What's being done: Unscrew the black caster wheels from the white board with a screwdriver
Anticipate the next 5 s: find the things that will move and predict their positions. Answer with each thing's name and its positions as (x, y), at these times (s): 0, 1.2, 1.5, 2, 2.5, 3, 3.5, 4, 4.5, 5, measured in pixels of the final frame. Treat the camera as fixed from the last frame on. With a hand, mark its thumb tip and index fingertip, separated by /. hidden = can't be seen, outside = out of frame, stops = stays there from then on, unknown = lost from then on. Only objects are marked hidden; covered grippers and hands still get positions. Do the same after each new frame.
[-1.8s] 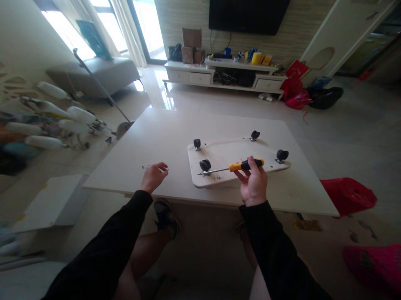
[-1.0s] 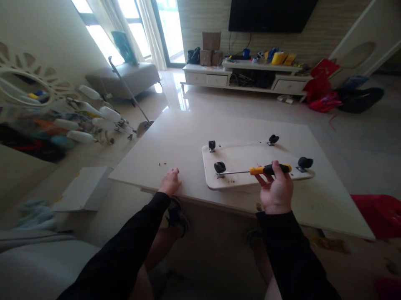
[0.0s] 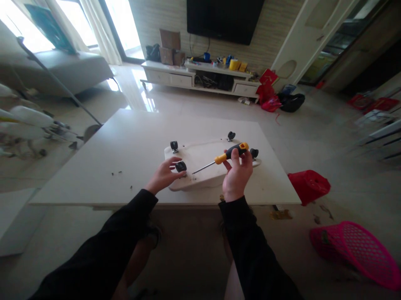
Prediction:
yellow and black screwdriver: (221, 158) (204, 179) (213, 158) (199, 158) (197, 158) (194, 158) (185, 158) stops
right hand: (235, 148)/(239, 148) (213, 164)/(221, 162) (222, 147)/(230, 140) (205, 149)/(213, 139) (202, 147)/(209, 138) (197, 149)/(204, 139) (190, 151)/(189, 134) (184, 151)/(186, 140) (183, 148)/(187, 140) (189, 148)/(191, 140)

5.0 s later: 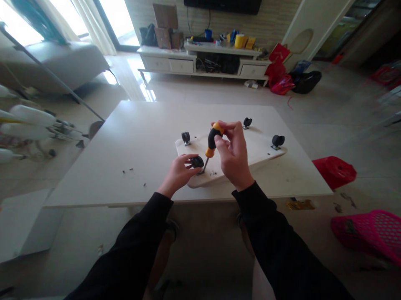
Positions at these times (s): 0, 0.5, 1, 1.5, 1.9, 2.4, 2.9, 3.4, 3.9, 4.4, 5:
small dark screw: (144, 185) (144, 185) (144, 185) (144, 185) (144, 185) (154, 183) (167, 180) (181, 176) (186, 181) stops
left hand: (201, 169)/(200, 157) (201, 169)/(200, 157) (201, 169)/(199, 156) (199, 165)/(194, 157) (141, 170)/(140, 171) (149, 185)/(145, 187) (149, 183)/(149, 182) (185, 178)/(183, 176) (188, 182)/(189, 179) (189, 183)/(189, 174) (191, 183)/(189, 170)
right hand: (213, 137)/(215, 127) (214, 138)/(210, 124) (210, 140)/(211, 122) (213, 138)/(212, 119) (215, 140)/(220, 123) (221, 143)/(223, 123) (218, 140)/(220, 123) (214, 142)/(219, 124) (212, 146)/(216, 126) (213, 147)/(223, 128) (214, 146)/(224, 126)

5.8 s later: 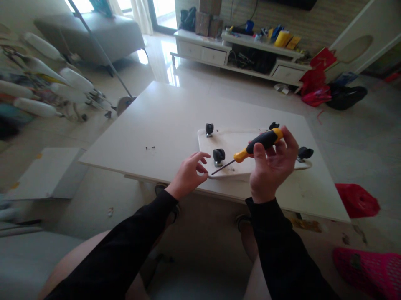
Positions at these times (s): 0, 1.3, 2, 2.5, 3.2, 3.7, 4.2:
yellow and black screwdriver: (242, 155) (228, 158) (240, 146) (237, 147) (233, 148) (226, 145) (228, 146)
small dark screw: (208, 174) (206, 176) (212, 163) (217, 164) (216, 165) hidden hidden
left hand: (206, 173)/(211, 160) (204, 176)/(217, 162) (208, 172)/(212, 158) (208, 178)/(212, 172) (207, 178)/(211, 176) stops
right hand: (250, 147)/(282, 129) (230, 150)/(255, 130) (245, 142)/(278, 121) (239, 143)/(265, 124) (235, 144)/(258, 125) (228, 139)/(242, 115) (230, 137)/(242, 120)

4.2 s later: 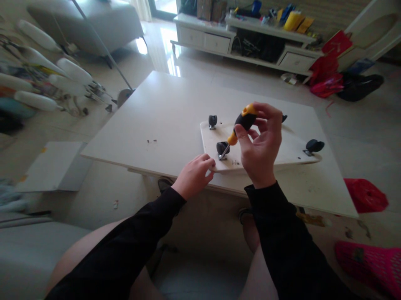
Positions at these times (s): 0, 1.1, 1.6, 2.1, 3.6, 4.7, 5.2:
right hand: (237, 127)/(251, 107) (230, 126)/(233, 107) (233, 128)/(244, 112) (242, 125)/(243, 104) (236, 127)/(250, 112) stops

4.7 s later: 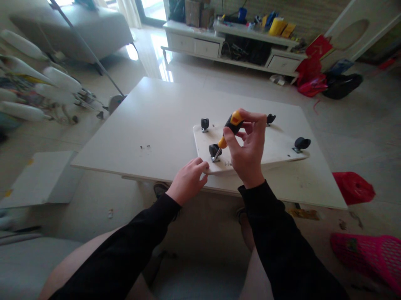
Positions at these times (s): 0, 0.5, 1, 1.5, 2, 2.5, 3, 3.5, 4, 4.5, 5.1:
yellow and black screwdriver: (224, 141) (224, 141) (224, 139) (223, 140) (223, 139) (227, 139) (227, 144) (219, 150) (230, 148) (228, 148) (244, 148)
small dark screw: (148, 146) (148, 146) (148, 146) (148, 146) (148, 146) (148, 146) (148, 146) (148, 146) (147, 150) (143, 152) (157, 147)
left hand: (205, 175)/(209, 173) (205, 175)/(209, 172) (203, 176)/(208, 173) (204, 176)/(208, 174) (204, 176)/(208, 174) (204, 178)/(208, 174) (192, 164)/(195, 159) (142, 152)/(143, 146) (148, 153)/(148, 150) (144, 154)/(145, 152) (150, 157)/(152, 156)
right hand: (225, 131)/(237, 115) (223, 132)/(237, 114) (228, 132)/(233, 112) (222, 132)/(233, 114) (223, 136)/(233, 113) (228, 139)/(251, 114) (229, 142)/(261, 125) (216, 155)/(231, 138) (230, 148)/(256, 134) (230, 146)/(252, 131) (251, 142)/(276, 129)

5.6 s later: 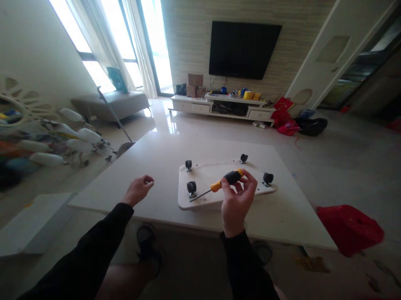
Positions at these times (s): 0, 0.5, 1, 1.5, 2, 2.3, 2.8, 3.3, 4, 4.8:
yellow and black screwdriver: (217, 186) (226, 184) (234, 180) (231, 181) (232, 181) (232, 179) (215, 178) (210, 177) (207, 176) (201, 175)
small dark screw: (153, 182) (168, 182) (193, 182) (187, 184) (188, 186) (195, 186) (192, 192) (188, 191) (189, 193) hidden
left hand: (154, 184)/(154, 184) (197, 182)/(193, 183) (197, 186)/(193, 185) (196, 186)/(194, 185) (198, 188)/(194, 187) (194, 186)/(192, 182) (190, 193)/(191, 185) (189, 192)/(189, 188) stops
right hand: (223, 178)/(240, 172) (234, 176)/(251, 174) (242, 175)/(265, 178) (240, 176)/(261, 178) (245, 176)/(260, 176) (244, 175)/(261, 174) (222, 172)/(233, 164) (215, 171)/(225, 162) (211, 170)/(218, 159) (207, 169)/(208, 155)

